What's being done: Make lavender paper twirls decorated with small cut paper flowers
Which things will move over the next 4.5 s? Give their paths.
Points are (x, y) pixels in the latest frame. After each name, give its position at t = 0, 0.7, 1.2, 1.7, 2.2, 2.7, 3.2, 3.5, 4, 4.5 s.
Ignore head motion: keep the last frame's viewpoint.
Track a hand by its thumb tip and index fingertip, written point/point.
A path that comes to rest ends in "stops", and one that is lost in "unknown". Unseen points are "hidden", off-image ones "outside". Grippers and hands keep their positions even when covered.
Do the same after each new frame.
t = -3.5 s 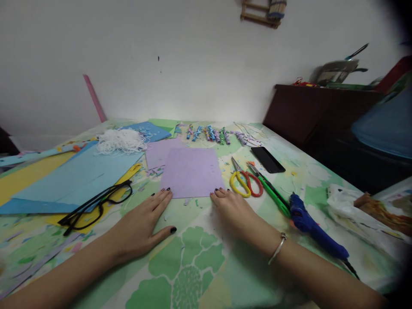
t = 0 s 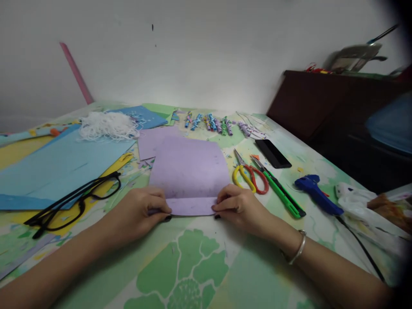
large lavender paper sheet: (191, 173) (191, 170) (190, 167) (189, 164) (189, 164) (191, 163) (189, 161) stops
left hand: (168, 210)/(170, 219) (172, 200)/(166, 208) (171, 193)/(164, 199) (165, 188)/(154, 192) (169, 187)/(158, 189) (163, 187)/(159, 182) (170, 185)/(181, 179) (202, 206)/(194, 181) (201, 208)/(196, 185) (200, 210)/(197, 186)
right hand: (216, 212)/(210, 212) (220, 199)/(215, 196) (214, 193)/(208, 186) (218, 182)/(224, 186) (215, 181)/(219, 177) (217, 181)/(218, 175) (217, 180)/(217, 173) (218, 178)/(218, 174) (207, 200)/(197, 183) (204, 205)/(197, 184)

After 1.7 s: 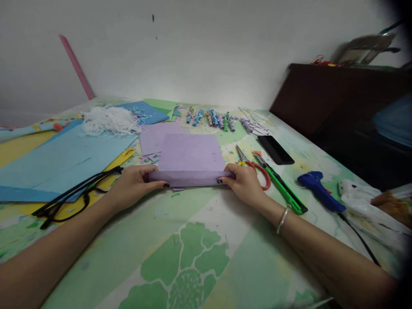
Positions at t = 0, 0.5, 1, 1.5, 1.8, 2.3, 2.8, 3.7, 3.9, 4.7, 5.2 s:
large lavender paper sheet: (191, 159) (191, 159) (193, 159) (192, 157) (190, 158) (190, 156) (189, 158) (192, 155) (192, 157) (189, 153) (194, 141)
left hand: (167, 182)/(157, 186) (171, 182)/(160, 184) (166, 181)/(162, 176) (172, 180)/(183, 174) (204, 201)/(196, 177) (203, 202)/(198, 180) (202, 205)/(198, 181) (183, 211)/(189, 186) (182, 208)/(186, 187) (155, 188)/(155, 182) (175, 163)/(174, 160)
right hand: (220, 178)/(226, 181) (217, 177)/(221, 173) (218, 176)/(220, 170) (219, 176)/(218, 168) (220, 174)/(220, 170) (209, 195)/(199, 179) (206, 200)/(199, 179) (203, 202)/(196, 184) (208, 200)/(200, 184) (223, 191)/(218, 177) (222, 160)/(232, 147)

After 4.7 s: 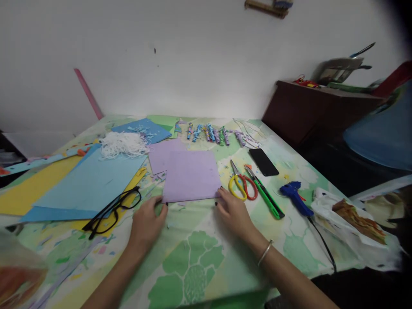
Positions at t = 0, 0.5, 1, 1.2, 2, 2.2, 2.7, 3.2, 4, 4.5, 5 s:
large lavender paper sheet: (192, 174) (195, 165) (197, 153) (197, 154) (194, 149) (186, 146) (199, 153) (200, 163) (196, 156) (194, 153) (186, 150)
black-framed glasses: (113, 211) (113, 211) (113, 211) (113, 211) (113, 211) (113, 211) (113, 211) (108, 213) (102, 215) stops
left hand: (167, 204)/(166, 199) (182, 184)/(180, 180) (196, 188)/(192, 189) (196, 188)/(192, 192) (176, 175)/(170, 178) (191, 180)/(187, 188) (188, 180)/(182, 198) (146, 172)/(149, 183) (184, 176)/(181, 175) (192, 184)/(189, 209) (184, 182)/(190, 202)
right hand: (219, 204)/(215, 191) (217, 180)/(225, 166) (212, 179)/(211, 177) (214, 178)/(211, 178) (216, 180)/(216, 187) (206, 184)/(205, 192) (197, 192)/(200, 212) (197, 200)/(201, 223) (209, 186)/(203, 186) (228, 174)/(221, 183) (230, 174)/(225, 169)

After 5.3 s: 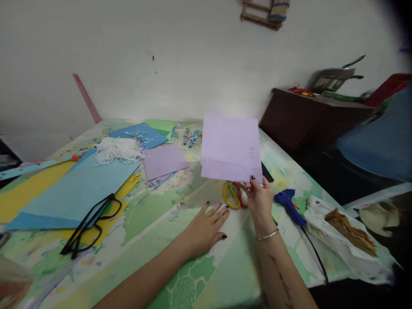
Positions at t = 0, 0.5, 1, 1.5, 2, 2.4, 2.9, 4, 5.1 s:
large lavender paper sheet: (232, 149) (227, 150) (193, 186) (185, 192) (180, 208) (180, 210) stops
green utility knife: (258, 202) (258, 202) (258, 202) (253, 193) (253, 227) (251, 235) (249, 228) (244, 237) (245, 239)
left hand: (226, 236)/(232, 213) (157, 207)/(163, 192) (137, 204)/(143, 189) (202, 222)/(207, 201) (188, 245)/(203, 226) (188, 240)/(204, 228) (187, 240)/(205, 229) (199, 236)/(216, 231) (200, 234)/(216, 230)
right hand: (250, 177)/(255, 176) (248, 179)/(252, 176) (221, 197)/(222, 192) (259, 206)/(260, 204) (272, 240)/(258, 225) (274, 243)/(254, 227) (272, 236)/(252, 222) (263, 239)/(243, 231) (266, 244)/(246, 235)

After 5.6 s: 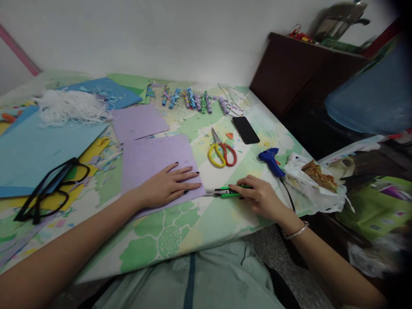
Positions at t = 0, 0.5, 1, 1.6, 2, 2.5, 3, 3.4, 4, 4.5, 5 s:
green utility knife: (227, 191) (223, 192) (220, 194) (221, 192) (222, 182) (228, 189) (236, 176) (222, 186) (217, 189) (229, 189) (216, 190)
left hand: (186, 190)/(201, 186) (186, 190)/(201, 186) (186, 190)/(201, 185) (188, 187)/(201, 182) (191, 180)/(203, 174) (191, 180)/(203, 175) (190, 187)/(202, 165) (188, 180)/(199, 165) (174, 192)/(191, 186) stops
right hand: (246, 193)/(228, 187) (243, 194)/(224, 188) (239, 194)/(220, 188) (239, 193)/(222, 187) (239, 181)/(222, 177) (246, 187)/(228, 182) (250, 182)/(239, 172) (239, 189)/(221, 181) (236, 188)/(217, 183) (247, 190)/(229, 184) (234, 192)/(217, 185)

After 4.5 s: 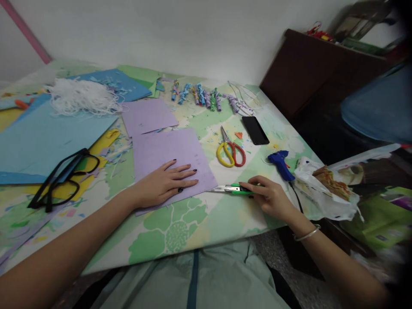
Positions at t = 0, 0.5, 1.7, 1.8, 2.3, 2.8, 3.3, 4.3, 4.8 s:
large lavender paper sheet: (171, 167) (171, 166) (172, 165) (172, 166) (172, 166) (171, 167) (171, 166) (172, 167) (176, 158)
green utility knife: (237, 190) (224, 191) (216, 193) (214, 194) (212, 196) (205, 198) (199, 201) (243, 190) (242, 174)
left hand: (180, 188)/(199, 183) (181, 187)/(200, 182) (181, 187)/(194, 186) (181, 187)/(193, 187) (179, 185)/(195, 186) (179, 185)/(195, 186) (179, 185)/(195, 186) (162, 207)/(170, 184) (177, 181)/(174, 182)
right hand: (255, 193)/(238, 185) (242, 193)/(225, 185) (237, 195)/(218, 188) (234, 195)/(215, 188) (233, 198)/(214, 190) (226, 200)/(212, 194) (219, 203)/(204, 196) (257, 199)/(249, 188) (252, 180)/(244, 169)

